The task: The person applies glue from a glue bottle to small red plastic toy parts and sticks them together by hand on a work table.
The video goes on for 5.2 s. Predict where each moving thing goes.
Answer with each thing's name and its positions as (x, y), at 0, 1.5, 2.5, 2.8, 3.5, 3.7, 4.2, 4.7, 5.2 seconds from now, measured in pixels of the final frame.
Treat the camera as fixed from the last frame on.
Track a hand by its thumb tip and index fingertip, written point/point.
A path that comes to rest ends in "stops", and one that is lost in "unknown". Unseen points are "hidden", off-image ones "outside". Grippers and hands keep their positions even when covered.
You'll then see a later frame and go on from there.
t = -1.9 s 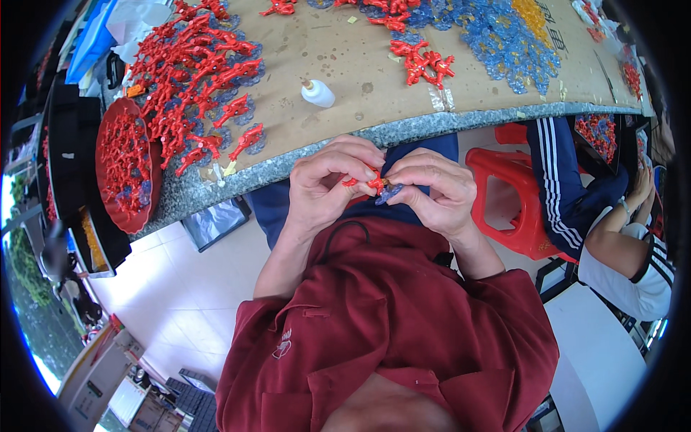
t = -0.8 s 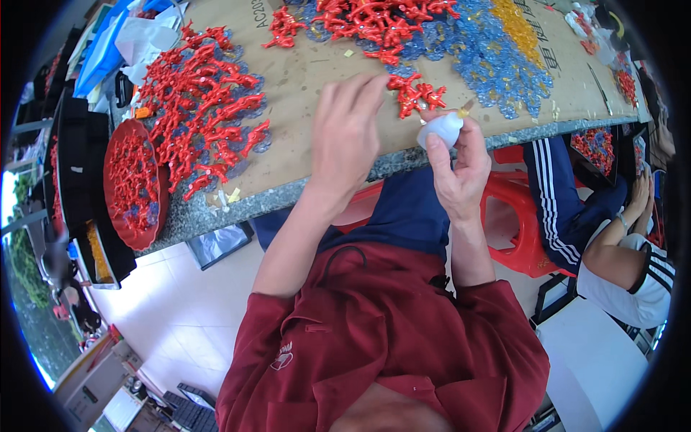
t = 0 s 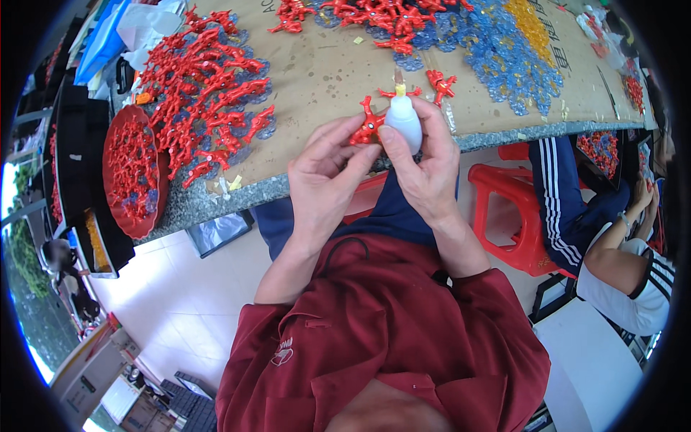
white glue bottle: (403, 122) (422, 183) (340, 118) stops
red plastic toy figure: (368, 125) (340, 152) (318, 166) (332, 161) (345, 162) (359, 162) (368, 175) (368, 183) (374, 184)
translucent blue toy base: hidden hidden hidden hidden (405, 62) (418, 61) (402, 167) (398, 193) (398, 190)
left hand: (370, 146)/(360, 117) (323, 151)/(347, 130) (305, 169)/(319, 150) (313, 167)/(327, 148) (335, 170)/(343, 145) (346, 170)/(356, 146) (357, 182)/(375, 160) (365, 187)/(363, 172) (368, 185)/(366, 176)
right hand: (387, 133)/(400, 103) (396, 193)/(411, 161) (410, 92)/(418, 72) (423, 64)/(434, 52) (410, 69)/(421, 48) (420, 78)/(422, 56) (406, 191)/(397, 145) (404, 189)/(395, 175) (403, 187)/(396, 174)

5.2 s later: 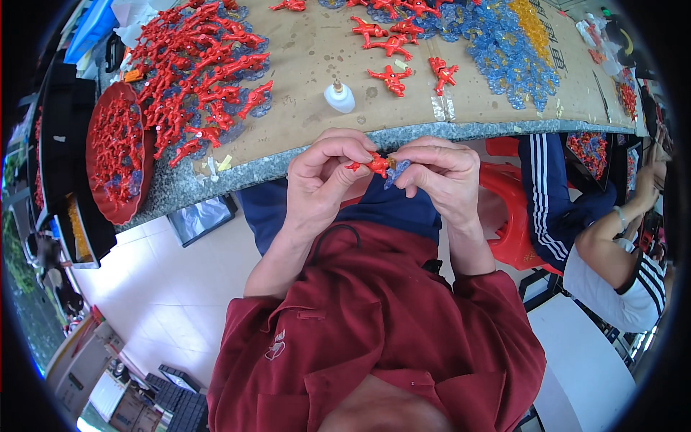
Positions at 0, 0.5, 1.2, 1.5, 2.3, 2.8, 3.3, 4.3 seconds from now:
white glue bottle: (339, 97) (339, 97) (339, 97) (339, 97) (413, 104) (452, 101) (418, 102) (442, 168)
red plastic toy figure: (374, 165) (363, 174) (364, 188) (346, 181) (284, 102) stops
translucent blue toy base: (396, 173) (382, 186) (378, 202) (365, 194) (289, 108) stops
red plastic toy figure: (367, 29) (367, 29) (367, 29) (367, 29) (372, 43) (375, 52) (390, 140) (353, 135)
left hand: (365, 167)/(364, 158) (363, 180)/(354, 163) (362, 199)/(356, 187) (348, 186)/(341, 174) (362, 47)/(375, 23) (362, 43)/(367, 31) (380, 137)/(388, 118) (336, 134)/(357, 109)
right hand: (400, 171)/(393, 157) (382, 187)/(385, 165) (377, 206)/(389, 188) (369, 191)/(374, 170) (402, 115)/(414, 88) (436, 105)/(441, 81) (402, 109)/(427, 76) (412, 179)/(429, 141)

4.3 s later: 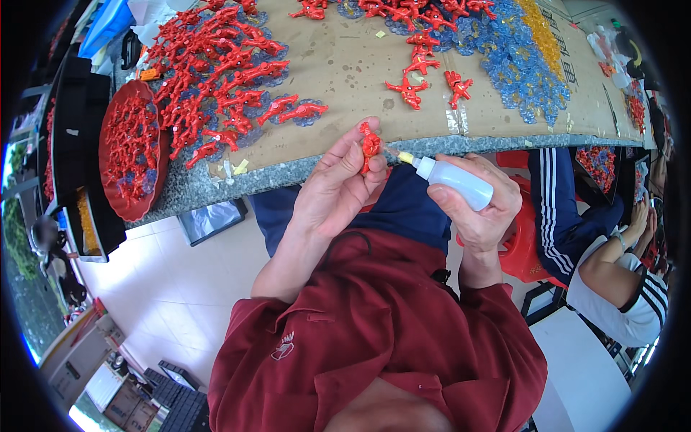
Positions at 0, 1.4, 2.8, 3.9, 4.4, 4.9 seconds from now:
white glue bottle: (456, 181) (389, 99) stops
red plastic toy figure: (369, 146) (382, 157) (392, 166) (387, 187) (378, 184) (347, 91)
translucent blue toy base: hidden hidden (425, 176) (401, 201) (396, 195) (370, 147)
left hand: (353, 144)/(374, 120) (361, 158)/(375, 136) (383, 169)/(384, 156) (384, 190)/(381, 182) (380, 185)/(377, 175) (344, 102)/(348, 80)
right hand: (425, 191)/(443, 155) (492, 80)/(502, 76) (422, 180)/(422, 159) (399, 205)/(409, 185) (393, 196)/(397, 174) (387, 112)/(399, 86)

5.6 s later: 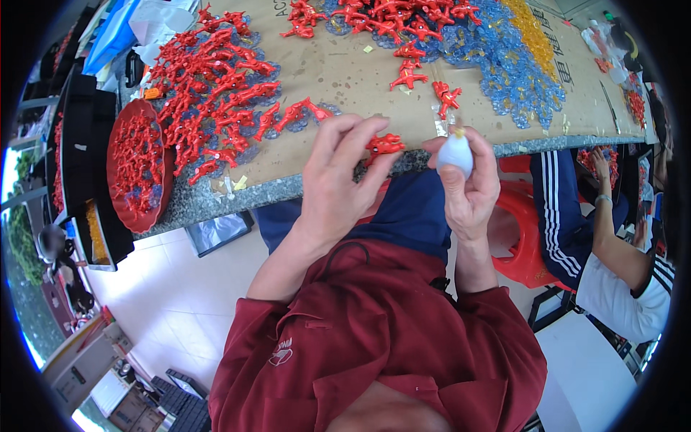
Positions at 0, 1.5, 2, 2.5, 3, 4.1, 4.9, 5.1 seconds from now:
white glue bottle: (455, 154) (443, 188) (386, 115) (374, 111) stops
red plastic toy figure: (383, 145) (365, 161) (352, 162) (367, 159) (384, 165) (383, 189) (384, 197) (382, 197)
translucent blue toy base: hidden hidden hidden hidden (412, 156) (406, 198) (403, 205) (401, 207)
left hand: (388, 152)/(383, 118) (364, 172)/(358, 146) (350, 176)/(347, 137) (365, 171)/(363, 135) (383, 175)/(380, 136) (382, 193)/(380, 176) (386, 204)/(381, 191) (382, 206)/(379, 191)
right hand: (439, 162)/(452, 129) (423, 200)/(436, 164) (383, 130)/(390, 102) (479, 73)/(481, 59) (422, 177)/(425, 163) (408, 202)/(413, 185) (402, 206)/(405, 188) (402, 209)/(405, 190)

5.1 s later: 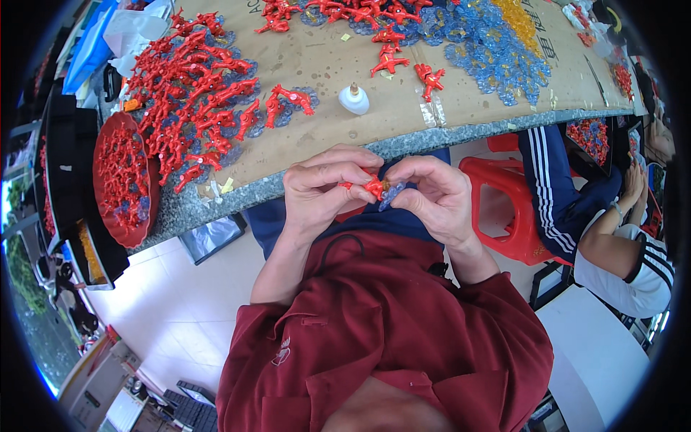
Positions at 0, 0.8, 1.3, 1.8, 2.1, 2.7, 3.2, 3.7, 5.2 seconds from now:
white glue bottle: (353, 99) (353, 99) (353, 99) (353, 99) (353, 99) (348, 100) (352, 103) (356, 106) (397, 157)
red plastic toy figure: (370, 187) (363, 194) (365, 201) (310, 161) (280, 140) hidden hidden hidden hidden
translucent blue toy base: (391, 194) (376, 211) (378, 215) (323, 157) hidden hidden hidden hidden hidden
red plastic toy figure: hidden hidden hidden hidden hidden hidden hidden (289, 13) (318, 146)
red plastic toy figure: hidden hidden hidden hidden (276, 12) (276, 12) (276, 12) (314, 26) (339, 64)
left hand: (371, 195)/(367, 180) (361, 202)/(357, 194) (361, 206)/(364, 198) (308, 168)/(311, 146) (308, 140)/(300, 108) (251, 70)/(254, 50) (248, 38)/(242, 16) (307, 28)/(298, 8) (299, 143)/(326, 113)
right hand: (392, 196)/(393, 177) (377, 216)/(387, 196) (378, 218)/(387, 199) (379, 173)/(384, 144) (356, 116)/(367, 86) (349, 110)/(354, 87) unknown

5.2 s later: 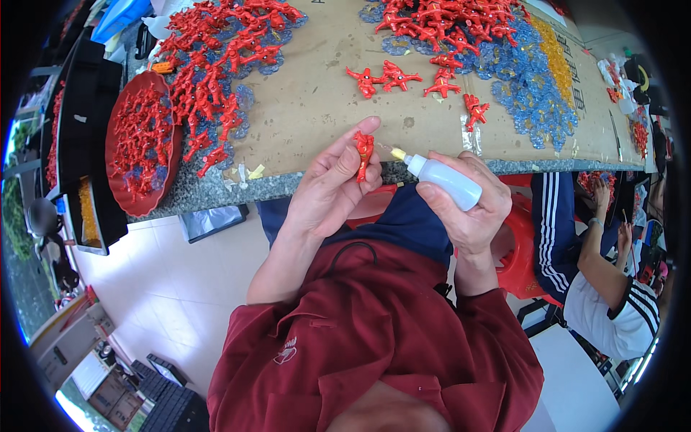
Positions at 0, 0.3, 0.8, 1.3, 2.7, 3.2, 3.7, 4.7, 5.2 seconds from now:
white glue bottle: (445, 180) (447, 180) (452, 183) (392, 110) (387, 113) (387, 113) (387, 113) (388, 113) (448, 138)
red plastic toy figure: (364, 152) (366, 152) (369, 155) (354, 161) (405, 179) (410, 186) (403, 194) (291, 85) (285, 83)
translucent blue toy base: hidden hidden hidden hidden (431, 192) (428, 195) (415, 211) (295, 92) (289, 92)
red plastic toy figure: (364, 81) (364, 81) (364, 81) (364, 81) (364, 81) (364, 81) (364, 81) (364, 81) (366, 111)
left hand: (350, 145)/(375, 121) (352, 145)/(376, 120) (357, 149)/(378, 120) (347, 164)/(366, 128) (404, 184)/(410, 167) (405, 187)/(410, 176) (403, 202)/(405, 191) (299, 96)/(293, 69) (364, 111)/(367, 83)
right hand: (417, 187)/(436, 155) (419, 187)/(437, 157) (425, 191)/(441, 158) (387, 124)/(394, 97) (435, 194)/(435, 176) (432, 194)/(431, 179) (415, 216)/(428, 199) (387, 133)/(400, 101) (429, 145)/(444, 120)

